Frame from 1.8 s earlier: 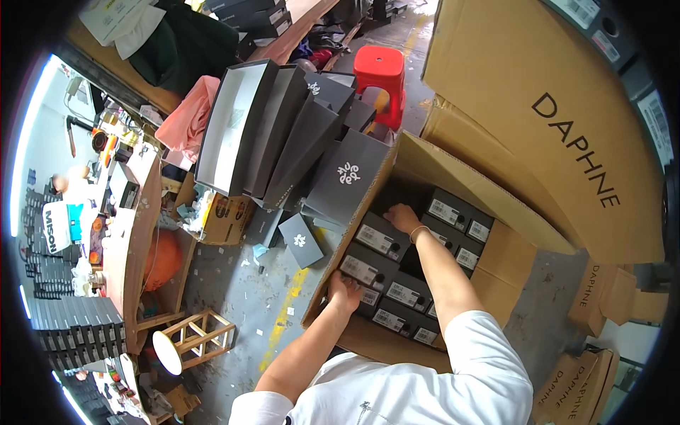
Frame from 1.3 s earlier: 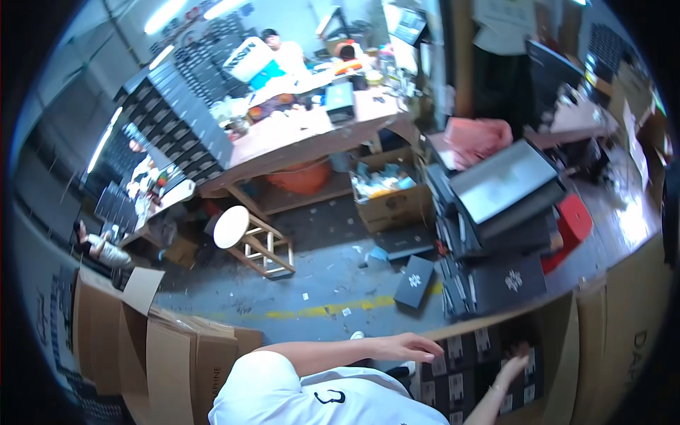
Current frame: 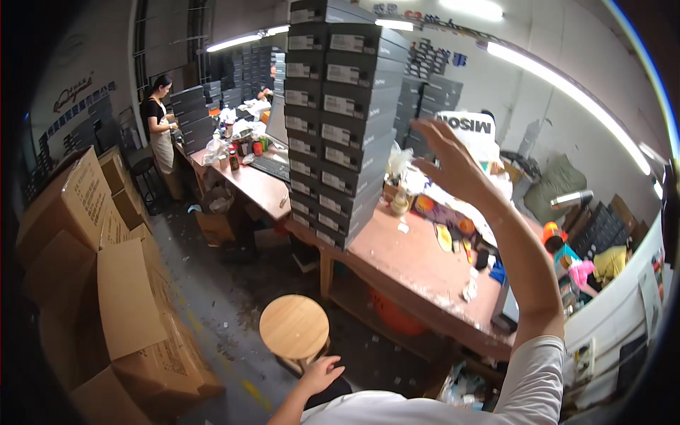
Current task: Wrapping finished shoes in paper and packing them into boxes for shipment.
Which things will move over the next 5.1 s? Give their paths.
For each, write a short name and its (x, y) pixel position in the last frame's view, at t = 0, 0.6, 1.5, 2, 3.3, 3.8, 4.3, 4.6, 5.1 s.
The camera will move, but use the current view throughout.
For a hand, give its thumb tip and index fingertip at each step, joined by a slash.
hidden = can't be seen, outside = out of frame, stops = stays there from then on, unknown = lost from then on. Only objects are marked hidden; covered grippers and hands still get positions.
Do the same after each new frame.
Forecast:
dark grey shoebox base: (363, 45) (341, 71) (406, 280) (413, 275) stops
dark grey shoebox lid: (367, 30) (347, 58) (421, 261) (437, 218) (423, 180) stops
black high-heeled shoe: hidden hidden hidden hidden (414, 257) (414, 257) (414, 257) (409, 270) (457, 276)
translucent white shoe bag: hidden hidden hidden hidden (414, 257) (414, 257) (414, 257) (409, 270) (457, 276)
white ribbed foam sheet: hidden hidden hidden (431, 253) (399, 230) (395, 234) stops
white and blue paper tags: hidden hidden hidden (424, 260) (424, 260) (418, 260) (394, 263) (392, 261) (405, 272)
left hand: (342, 372)/(337, 361) (349, 283)/(348, 276) (394, 277)/(385, 279) (382, 234)/(374, 235) (428, 292)/(433, 287) (406, 252)/(410, 260) (393, 251)/(398, 259) (393, 258)/(396, 258) (408, 269)/(405, 269)
right hand: (414, 161)/(412, 121) (382, 57)/(386, 48) (423, 296)/(427, 303) (418, 261)/(420, 263) (391, 238)/(386, 237) (418, 269)/(420, 253) (408, 269)/(413, 268) (401, 286)/(409, 283) (449, 288)/(454, 287)

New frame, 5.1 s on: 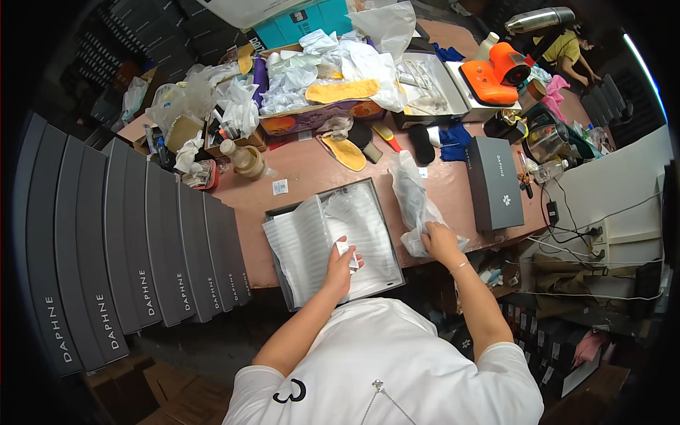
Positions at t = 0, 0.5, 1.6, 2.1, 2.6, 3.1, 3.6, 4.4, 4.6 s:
dark grey shoebox base: (359, 238) (359, 238) (377, 230) (345, 231) stops
black high-heeled shoe: hidden (350, 218) (383, 230) (356, 229) (339, 231) (346, 228) (410, 220) (342, 260) (335, 266)
translucent white shoe bag: hidden (355, 217) (383, 231) (354, 229) (326, 214) (342, 230) (344, 198) (362, 218) (362, 218)
white ribbed foam sheet: (300, 249) (306, 253) (342, 238) (398, 242) stops
white and blue paper tags: (347, 255) (346, 249) hidden (430, 188) stops
left hand: (347, 247)/(342, 239) (352, 245)/(348, 244) (343, 247)/(341, 235) (335, 255)/(329, 242) (334, 230)/(342, 221) (293, 212)/(310, 208) (244, 187)/(261, 189) (312, 252)/(345, 254) (302, 266)/(327, 263)
right hand: (418, 239)/(423, 229) (390, 253)/(389, 247) (398, 242)/(404, 207) (358, 222)/(350, 197) (363, 215)/(362, 193) (374, 284)/(368, 245) (425, 260)/(429, 231) (345, 258)/(336, 232) (328, 277)/(324, 233)

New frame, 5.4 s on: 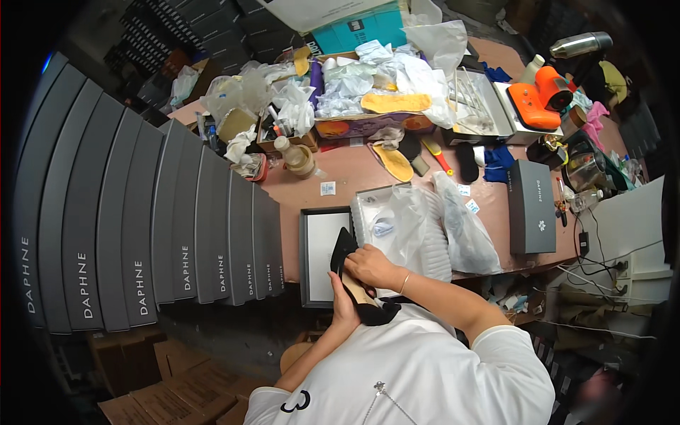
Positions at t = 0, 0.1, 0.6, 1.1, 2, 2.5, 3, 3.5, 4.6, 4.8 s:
black high-heeled shoe: (357, 278) (355, 277) (359, 277) (362, 287) (360, 279) (358, 291) (350, 274) (351, 279) (348, 267) (350, 267)
white toe insert: hidden (350, 258) (388, 224) (388, 224) (382, 224) (361, 274) (350, 261) (346, 263) hidden hidden
translucent plastic shoe shaper: (382, 227) (382, 227) (382, 227) (382, 227) (382, 227) (382, 227) (381, 218) (350, 263) (350, 252) (350, 252)
left hand: (328, 270)/(359, 269) (324, 270)/(356, 268) (328, 267)/(352, 255) (326, 244)/(340, 245) (333, 275)/(364, 267) (355, 284)/(359, 275) (345, 268)/(361, 271) (342, 273)/(356, 272) (337, 258)/(361, 267) (339, 259)/(361, 268)
right hand: (354, 269)/(355, 266) (368, 266)/(367, 262) (334, 260)/(333, 254) (330, 276)/(338, 271) (380, 228)/(387, 218) (363, 277)/(365, 266) (387, 217)/(383, 211) (360, 252)/(351, 228) (358, 271)/(357, 261) (361, 266)/(359, 259)

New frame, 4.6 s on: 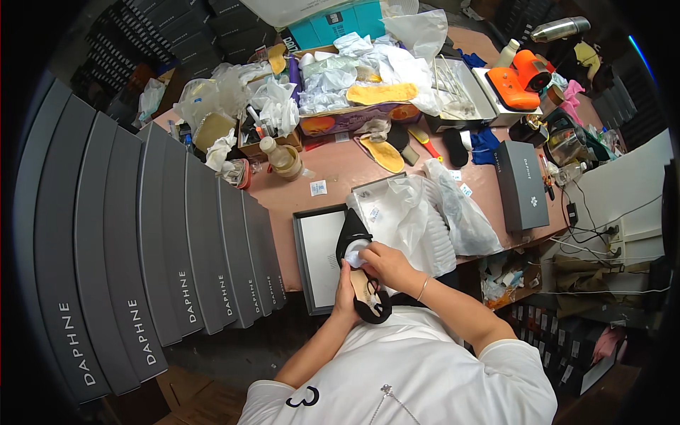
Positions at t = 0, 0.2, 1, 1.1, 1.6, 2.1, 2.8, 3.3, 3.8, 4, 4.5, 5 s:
black high-heeled shoe: (361, 268) (363, 267) (340, 231) (327, 221) (307, 237) stops
black high-heeled shoe: (463, 212) (463, 212) (456, 208) (450, 214) (442, 195) (355, 222) (418, 217) (413, 234) (365, 266) (364, 268) (368, 268) (354, 263)
translucent white shoe bag: (463, 212) (463, 212) (457, 207) (451, 214) (445, 194) (346, 251) (329, 199) (404, 208) stops
translucent plastic shoe shaper: (357, 252) (358, 251) (337, 218) (327, 213) hidden hidden hidden hidden hidden hidden hidden hidden
translucent plastic shoe shaper: hidden hidden hidden hidden hidden hidden (436, 217) (441, 225) (358, 249) (357, 253) (362, 251) (391, 243)
left hand: (342, 260)/(367, 266) (344, 260)/(368, 266) (336, 247)/(327, 237) (360, 246)/(346, 226) (435, 248)/(425, 223) (322, 255)/(335, 243) (213, 208)/(248, 186) (366, 197)/(384, 203) (334, 250)/(380, 262) (333, 256)/(379, 267) (336, 251)/(380, 256) (327, 251)/(358, 251)
right hand: (366, 270)/(364, 260) (368, 265)/(366, 258) (443, 225)/(458, 196) (462, 233)/(473, 216) (454, 229)/(453, 229) (348, 305)/(339, 290) (459, 214)/(455, 213) (468, 208)/(463, 203) (365, 259)/(358, 243) (367, 267)/(353, 244) (367, 270)/(358, 229) (392, 257)/(385, 225)

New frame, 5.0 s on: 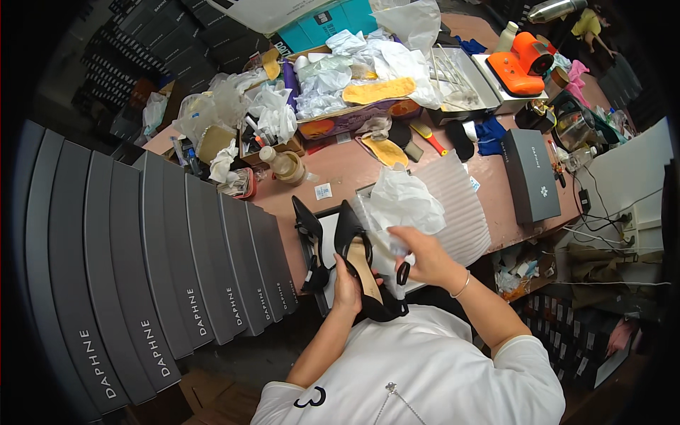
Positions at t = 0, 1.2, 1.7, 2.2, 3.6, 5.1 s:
black high-heeled shoe: (362, 265) (372, 287) (370, 286) (361, 270) (370, 276) (380, 268)
white toe insert: hidden hidden hidden (402, 200) (365, 263) (374, 248)
translucent plastic shoe shaper: (396, 245) hidden hidden (400, 224) (400, 224) (384, 265)
left hand: (334, 255)/(365, 253) (341, 237)/(355, 236) (334, 242)/(362, 234) (334, 260)/(366, 254) (338, 267)/(368, 256) (376, 257)/(389, 257)
right hand: (397, 259)/(389, 227) (353, 293)/(358, 280) (386, 221)/(380, 216) (415, 188)/(418, 187) (371, 289)/(364, 274) (398, 270)/(394, 261)

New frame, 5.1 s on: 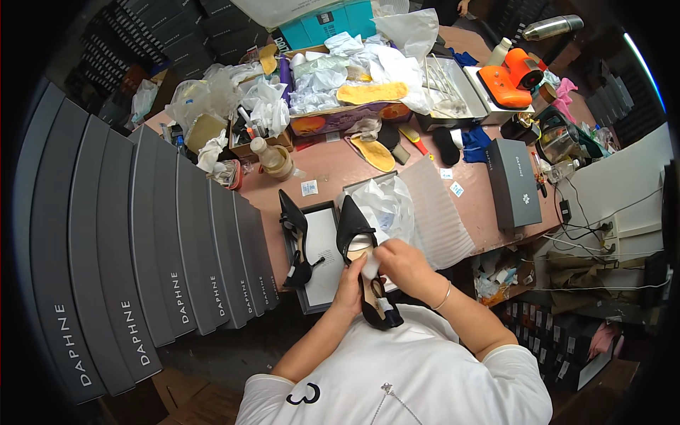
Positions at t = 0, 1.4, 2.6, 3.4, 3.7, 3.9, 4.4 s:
black high-heeled shoe: (296, 240) (296, 240) (319, 236) (301, 239) (328, 257) (340, 255) (345, 233)
black high-heeled shoe: (365, 265) (365, 268) (386, 239) (382, 180) (367, 239) (377, 241) (383, 228)
translucent plastic shoe shaper: (371, 260) (356, 248) (382, 225) hidden hidden hidden hidden
left hand: (362, 253)/(374, 254) (344, 252)/(374, 255) (313, 263)/(324, 246) (306, 238)/(313, 234) (311, 245)/(337, 243) (319, 242)/(345, 242) (327, 228)/(344, 232)
right hand: (383, 266)/(380, 257) (362, 257)/(361, 244) (398, 255)/(384, 250) (385, 204)/(378, 196) (374, 226)/(358, 228) (385, 220)/(365, 227) (389, 221)/(394, 227)

